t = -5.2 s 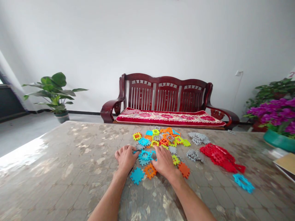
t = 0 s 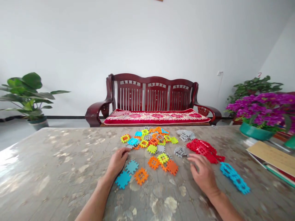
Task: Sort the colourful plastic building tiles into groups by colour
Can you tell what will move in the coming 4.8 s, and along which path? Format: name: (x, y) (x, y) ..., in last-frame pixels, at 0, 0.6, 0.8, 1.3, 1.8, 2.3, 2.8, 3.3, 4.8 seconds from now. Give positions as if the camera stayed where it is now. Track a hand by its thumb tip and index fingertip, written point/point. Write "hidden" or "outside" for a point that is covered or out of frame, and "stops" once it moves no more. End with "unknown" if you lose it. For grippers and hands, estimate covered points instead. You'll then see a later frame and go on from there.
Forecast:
stack of solid blue tiles: (133, 142) (133, 142) (132, 142) (124, 148) (120, 149) (120, 149) (119, 148) (124, 147) (122, 148)
solid orange tile: hidden hidden hidden (136, 139) (135, 141) (135, 143) (135, 145) (131, 150) (130, 150)
left hand: (127, 153)/(130, 151) (120, 152)/(124, 149) (119, 153)/(124, 149) (120, 152)/(122, 144) (120, 149)/(121, 150) (120, 150)/(121, 149) (117, 148)/(118, 146) (118, 145)/(121, 144) (125, 147)/(123, 144)
right hand: (194, 164)/(189, 160) (140, 150)/(137, 144) (132, 144)/(133, 137) (123, 150)/(123, 147) (137, 136)/(134, 136) (138, 136)/(135, 137) (131, 140)/(130, 133) (126, 147)/(128, 141) (130, 146)/(130, 144)

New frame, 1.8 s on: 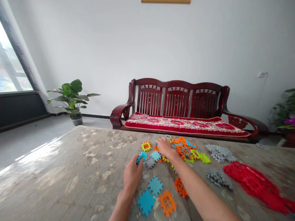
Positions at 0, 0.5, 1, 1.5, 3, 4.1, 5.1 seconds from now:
solid orange tile: (158, 152) (158, 154) (158, 156) (154, 162) (153, 163) (161, 164) (161, 164)
left hand: (142, 159)/(142, 160) (142, 159)/(142, 157) (139, 157)/(140, 154) (141, 154)/(143, 153) (148, 158)/(146, 154) (142, 155)/(139, 152) (150, 157)/(146, 154)
right hand: (159, 145)/(155, 144) (160, 145)/(156, 146) (154, 150)/(152, 141) (150, 159)/(151, 150) (154, 158)/(153, 155) outside/(141, 198) (149, 215)/(145, 192)

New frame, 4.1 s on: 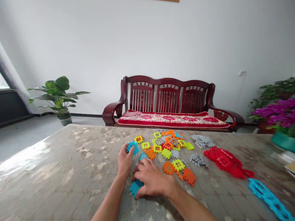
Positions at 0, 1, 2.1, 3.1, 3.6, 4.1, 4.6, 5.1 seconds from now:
stack of solid blue tiles: (133, 148) (138, 150) (153, 157) (156, 160) (236, 171) (252, 186) (258, 185) (262, 189)
left hand: (134, 146)/(132, 144) (141, 147)/(137, 146) (156, 159)/(153, 152) (155, 159)/(155, 149) (139, 146)/(137, 142) (135, 148)/(135, 145) stops
right hand: (134, 200)/(133, 181) (140, 192)/(137, 176) (157, 155)/(158, 149) (157, 165)/(154, 151) (231, 172)/(236, 161) (250, 187)/(266, 179) (252, 187)/(268, 183) (219, 177)/(212, 169)

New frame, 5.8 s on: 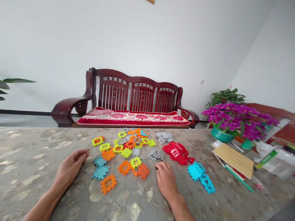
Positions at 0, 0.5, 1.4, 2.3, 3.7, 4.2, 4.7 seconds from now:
small blue tile: (144, 134) (144, 134) (144, 134) (142, 133) (144, 143) (198, 157) (199, 166)
left hand: (88, 154)/(88, 151) (91, 154)/(91, 152) (87, 157)/(90, 152) (102, 144)/(100, 138) (105, 144)/(106, 139) stops
right hand: (159, 170)/(154, 168) (160, 170)/(155, 168) (156, 163)/(153, 156) (145, 134)/(146, 130) (148, 141)/(145, 140) (204, 158)/(202, 155) (214, 164)/(209, 159)

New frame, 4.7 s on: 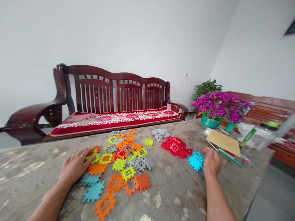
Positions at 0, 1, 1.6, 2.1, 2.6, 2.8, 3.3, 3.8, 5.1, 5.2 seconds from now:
solid lime tile: (149, 142) (149, 142) (149, 142) (149, 142) (149, 142) (149, 142) (143, 145) (143, 139) stops
lime ring tile: hidden hidden hidden hidden hidden (144, 160) (144, 160) (144, 160) (145, 143) (144, 142)
right hand: (212, 151)/(206, 148) (146, 166)/(142, 159) (141, 140)/(139, 137) (118, 133)/(118, 130) (108, 147)/(107, 145) (128, 139)/(127, 136) (146, 147)/(140, 140) (143, 143)/(142, 136) (146, 142)/(146, 140) (146, 140)/(146, 139)

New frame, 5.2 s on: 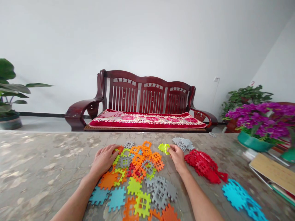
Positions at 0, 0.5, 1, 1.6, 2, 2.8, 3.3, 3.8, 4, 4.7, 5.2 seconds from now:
lime open-frame tile: (149, 170) (149, 170) (151, 171) (165, 150) (164, 147) stops
lime open-frame tile: (126, 152) (126, 152) (126, 152) (126, 152) (126, 152) (126, 152) (126, 152) (126, 151) (127, 148) (113, 164) (112, 166)
left hand: (117, 151)/(119, 147) (118, 151)/(119, 148) (118, 151)/(119, 148) (117, 151)/(119, 148) (117, 151)/(119, 147) (114, 152)/(117, 146) (110, 153)/(116, 146) (113, 153)/(116, 149) (112, 149)/(115, 149) (105, 146)/(111, 145) (106, 146)/(111, 145)
right hand: (168, 148)/(167, 146) (164, 153)/(163, 153) (148, 181)/(149, 166) (166, 157)/(165, 148) (168, 150)/(167, 144) (135, 157)/(132, 153) (131, 150)/(129, 148) (132, 149)/(131, 150) (132, 145)/(131, 146) (116, 162)/(115, 160) (117, 163)/(115, 160)

